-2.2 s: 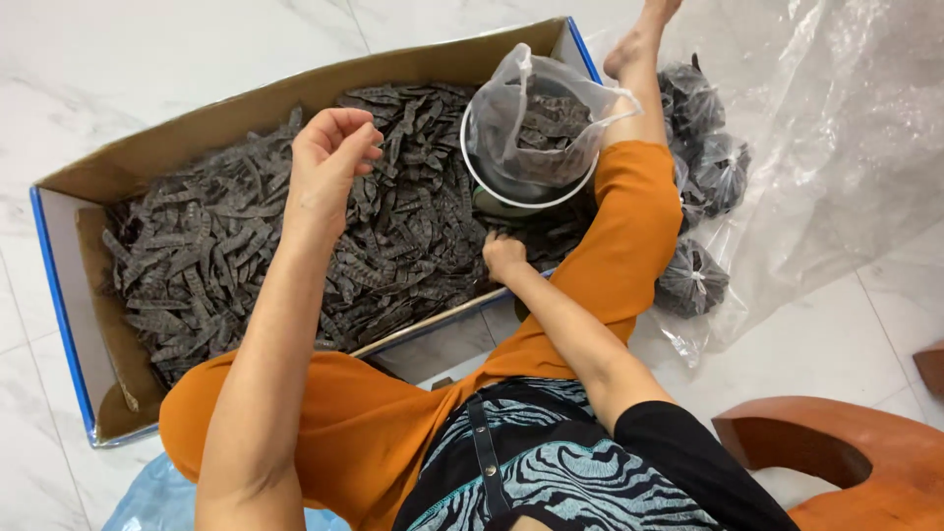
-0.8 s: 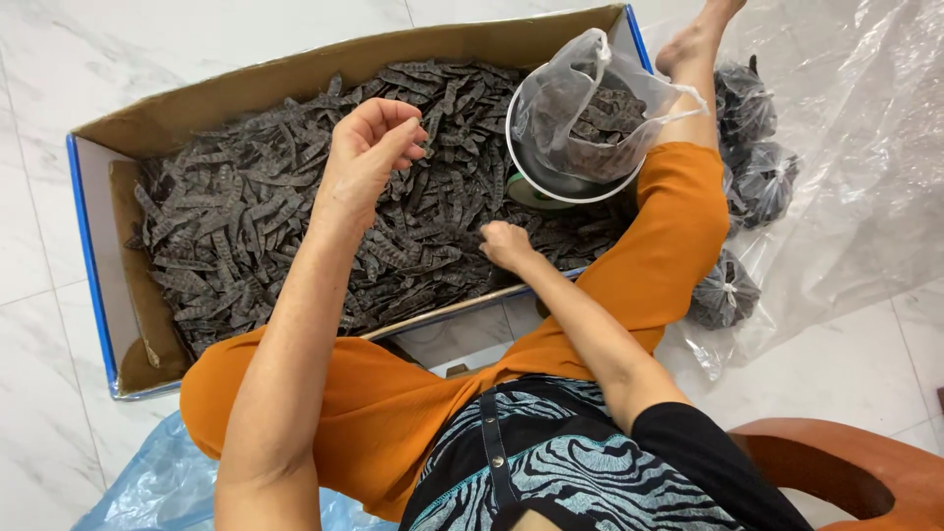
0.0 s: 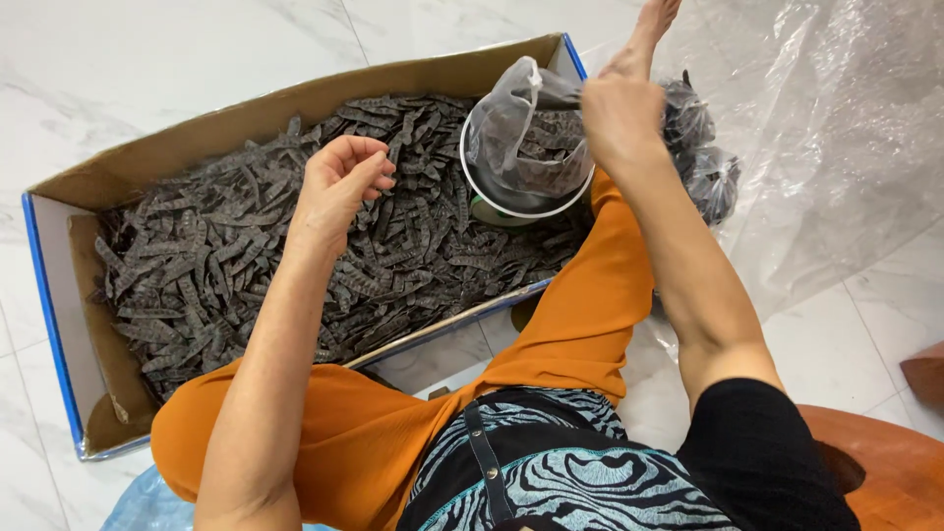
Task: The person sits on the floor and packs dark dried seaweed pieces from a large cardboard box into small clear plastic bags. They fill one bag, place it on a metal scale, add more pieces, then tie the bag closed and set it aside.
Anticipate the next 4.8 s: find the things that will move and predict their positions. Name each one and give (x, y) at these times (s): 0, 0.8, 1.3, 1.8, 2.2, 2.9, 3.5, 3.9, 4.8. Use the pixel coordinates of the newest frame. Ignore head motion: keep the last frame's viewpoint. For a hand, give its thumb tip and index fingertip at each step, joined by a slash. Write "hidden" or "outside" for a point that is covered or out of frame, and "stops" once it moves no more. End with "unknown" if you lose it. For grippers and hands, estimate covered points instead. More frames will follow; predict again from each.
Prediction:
clear plastic bag of dried seaweed: (531, 139) (531, 139) (531, 139) (529, 147) (531, 142) (406, 171) (379, 282) (384, 295) (381, 305)
small handful of dark seaweed pieces: (559, 100) (564, 123) hidden hidden hidden hidden hidden hidden hidden
left hand: (381, 155)/(385, 153) (382, 157)/(386, 154) (380, 161)/(384, 158) (361, 172)/(367, 170) (352, 176)/(359, 175) (424, 220)/(335, 144) (364, 272)/(361, 262) (373, 270)/(374, 267) (362, 284)/(363, 283)
right hand: (605, 97)/(607, 98) (590, 85)/(604, 60) (611, 101)/(644, 79) (570, 121)/(615, 83) (591, 113)/(600, 95) (455, 114)/(450, 117) (359, 258)/(353, 257) (386, 294)/(377, 292) (384, 281)/(390, 286)

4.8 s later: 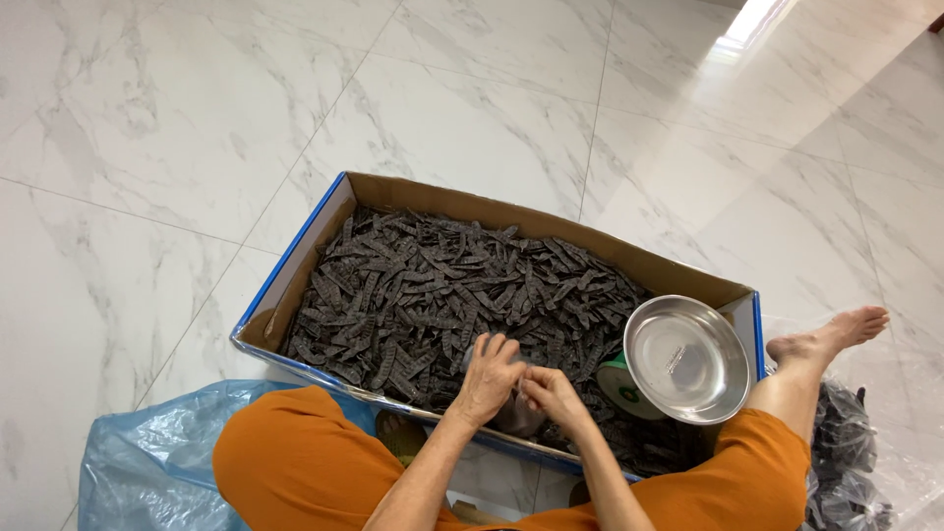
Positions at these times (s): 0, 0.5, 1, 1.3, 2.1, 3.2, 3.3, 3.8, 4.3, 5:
clear plastic bag of dried seaweed: (512, 398) (512, 391) (517, 393) (516, 391) (516, 385) (523, 384) stops
left hand: (514, 372)/(515, 371) (519, 386)/(516, 381) (504, 375)/(504, 377) (499, 373)/(495, 372) (524, 389)/(524, 382) (521, 382)/(524, 381) (521, 383)/(524, 382) (527, 386)/(526, 385) stops
right hand: (521, 383)/(522, 390) (518, 386)/(513, 391) (536, 383)/(530, 383) (545, 386)/(544, 387) (525, 383)/(526, 389) (534, 387)/(537, 381) (534, 389)/(536, 382) (536, 388)/(534, 385) (533, 400)/(533, 393) (535, 404)/(533, 404)

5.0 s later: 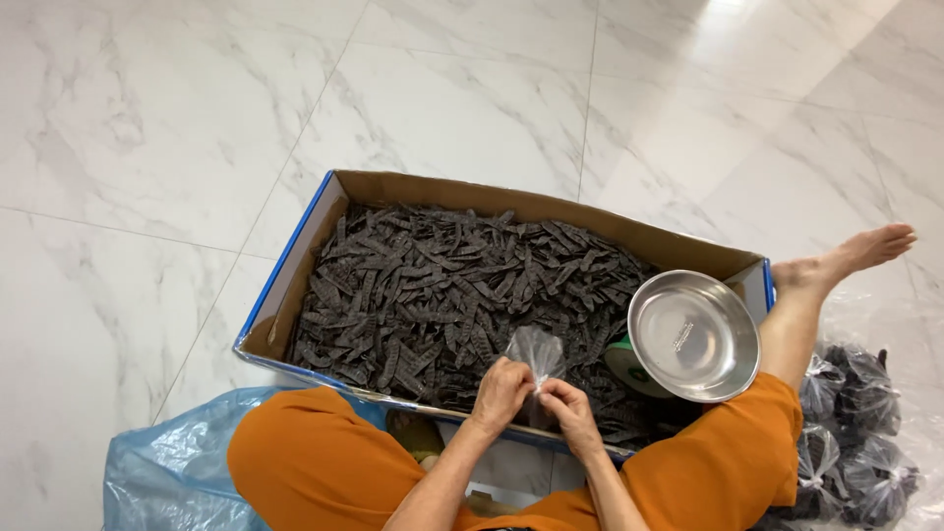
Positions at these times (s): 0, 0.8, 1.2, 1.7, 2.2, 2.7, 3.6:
left hand: (530, 385)/(528, 383) (542, 385)/(532, 385) (542, 389)/(532, 388) (540, 384)/(531, 385) (534, 390)/(531, 385) (536, 398)/(534, 390) (463, 331)/(458, 335)
right hand: (542, 397)/(540, 397) (545, 384)/(539, 387) (547, 385)/(540, 391) (546, 388)/(539, 388) (549, 384)/(548, 384) (548, 383)/(551, 380) (558, 383)/(566, 384)

